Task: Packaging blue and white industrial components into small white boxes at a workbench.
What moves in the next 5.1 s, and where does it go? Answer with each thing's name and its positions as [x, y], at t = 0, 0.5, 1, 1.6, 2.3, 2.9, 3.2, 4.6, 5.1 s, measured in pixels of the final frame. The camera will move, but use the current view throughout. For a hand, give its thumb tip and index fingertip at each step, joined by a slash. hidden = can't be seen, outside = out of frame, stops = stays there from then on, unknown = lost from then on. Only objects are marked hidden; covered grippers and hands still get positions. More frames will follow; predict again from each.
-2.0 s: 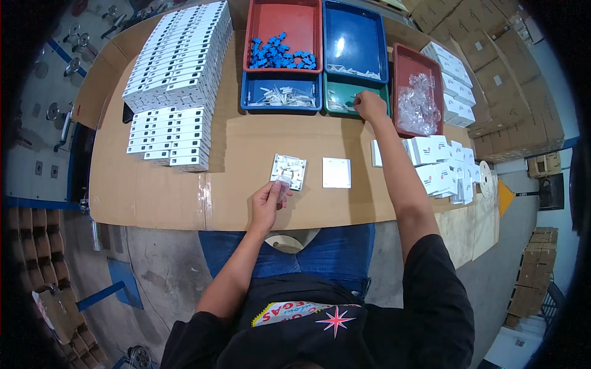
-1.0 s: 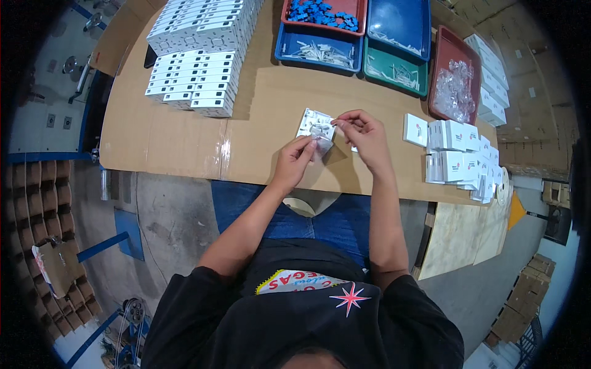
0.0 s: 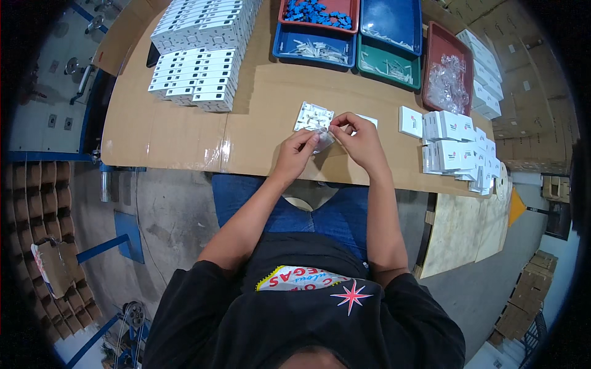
small clear plastic bag: [323, 139] [320, 140] [317, 139] [320, 134] [322, 132] [321, 132] [322, 133] [310, 142] [309, 143]
left hand: [316, 138]/[320, 135] [312, 134]/[318, 138] [309, 131]/[319, 134] [303, 129]/[319, 130] [321, 145]/[321, 141] [321, 143]/[323, 141] [319, 142]/[324, 141] [301, 132]/[315, 137] [299, 132]/[316, 133]
right hand: [333, 129]/[334, 125] [328, 129]/[332, 128] [325, 130]/[328, 127] [333, 127]/[335, 124] [337, 128]/[339, 123] [338, 126]/[341, 125] [337, 128]/[340, 125] [336, 53]/[334, 50] [339, 50]/[341, 48]

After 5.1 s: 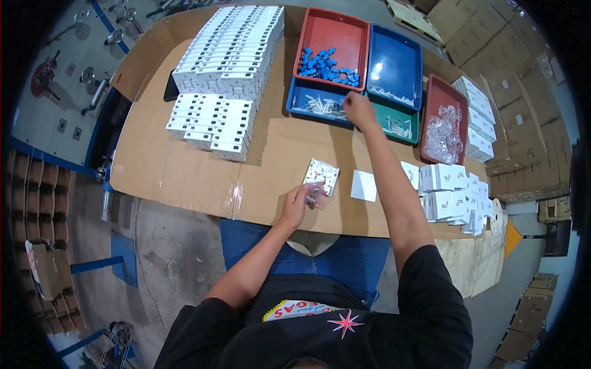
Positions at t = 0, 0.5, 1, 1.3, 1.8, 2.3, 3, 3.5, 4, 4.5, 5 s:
small white plastic pin: hidden [330, 167] [317, 182] hidden hidden hidden hidden hidden hidden hidden hidden
small white plastic pin: hidden hidden hidden hidden hidden hidden [346, 103] [323, 175] [321, 181] hidden hidden
right hand: [344, 103]/[346, 101] [337, 162]/[334, 159] [321, 179]/[327, 177] [322, 178]/[328, 176] [337, 144]/[339, 142] [336, 101]/[335, 99] [344, 104]/[346, 102] [330, 173]/[330, 172] [327, 182]/[327, 180] [327, 177]/[328, 180] [331, 173]/[330, 173]

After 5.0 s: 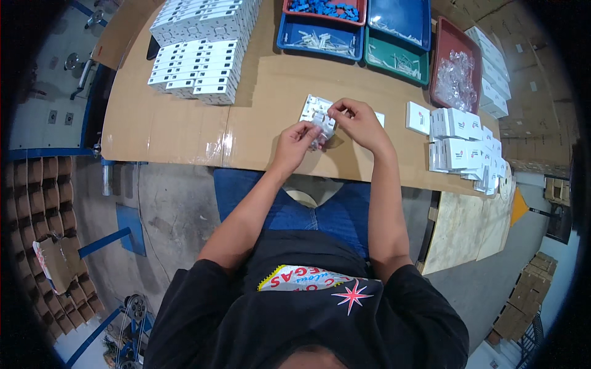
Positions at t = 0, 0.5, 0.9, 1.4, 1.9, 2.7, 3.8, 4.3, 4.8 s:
right hand: [331, 114]/[331, 115] [356, 79]/[356, 78] [347, 48]/[343, 45] [342, 51]/[339, 50] [342, 48]/[343, 48] [339, 99]/[339, 95] [321, 132]/[324, 128] [339, 124]/[338, 116] [339, 120]/[336, 118]

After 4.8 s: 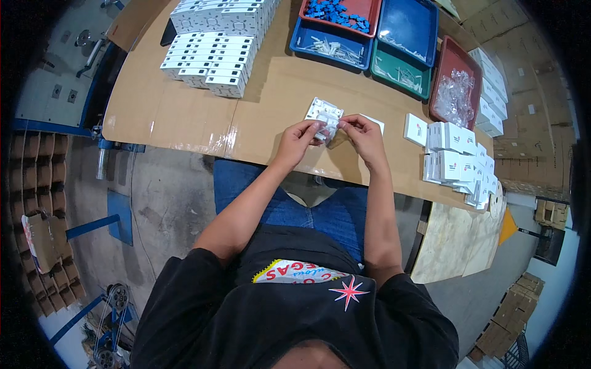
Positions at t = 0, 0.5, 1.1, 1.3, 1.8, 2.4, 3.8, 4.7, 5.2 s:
small clear plastic bag: [326, 128] [320, 134] [318, 137] stops
right hand: [342, 124]/[339, 121] [331, 136]/[330, 133] [328, 136]/[327, 131] [327, 135]/[326, 133] [326, 135]/[325, 133] stops

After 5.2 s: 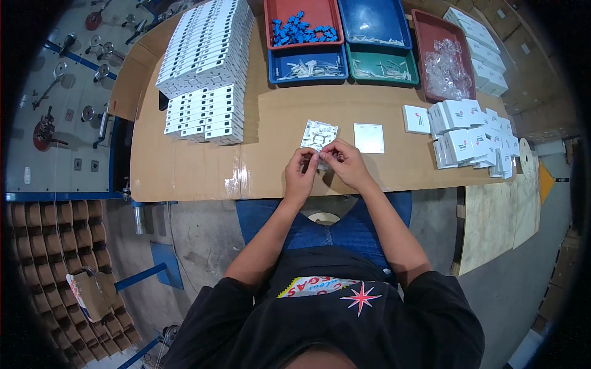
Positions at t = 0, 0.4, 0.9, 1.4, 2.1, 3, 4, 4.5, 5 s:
small clear plastic bag: [322, 162] [324, 157] [321, 154] [315, 139] stops
left hand: [318, 157]/[316, 152] [324, 164]/[320, 151] [315, 158]/[314, 145] [308, 141]/[309, 135] [311, 149]/[310, 143] [314, 157]/[316, 145] [318, 159]/[299, 131] stops
right hand: [322, 155]/[323, 154] [334, 153]/[328, 146] [332, 159]/[327, 151] [325, 143]/[325, 140] [328, 145]/[326, 142] [329, 150]/[327, 144] [332, 148]/[332, 139] [366, 140]/[385, 135] [379, 129]/[365, 126]

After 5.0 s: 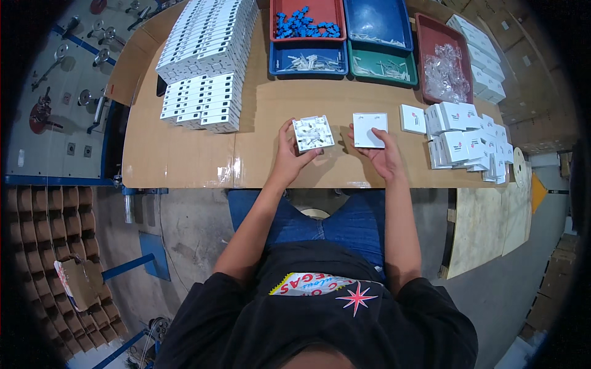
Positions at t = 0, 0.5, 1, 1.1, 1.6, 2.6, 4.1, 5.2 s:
white square housing base: [313, 133] [308, 134] [311, 142] [311, 143] [313, 144] [315, 143] [302, 138] [306, 148]
white square cover with logo: [370, 130] [358, 132] [326, 135] [324, 136] [318, 138] [314, 139] [305, 142] [306, 150]
left hand: [319, 152]/[296, 121] [299, 133]/[294, 121] [289, 133]/[309, 124] [288, 133]/[308, 123] [289, 135]/[311, 124] [307, 137]/[311, 124] [306, 149]/[307, 139] [302, 156]/[309, 142]
right hand: [376, 126]/[363, 122] [371, 122]/[356, 111] [315, 139]/[339, 116] [312, 140]/[336, 117] [308, 143]/[331, 119] [316, 142]/[330, 119] [317, 150]/[316, 141] [321, 150]/[319, 142]

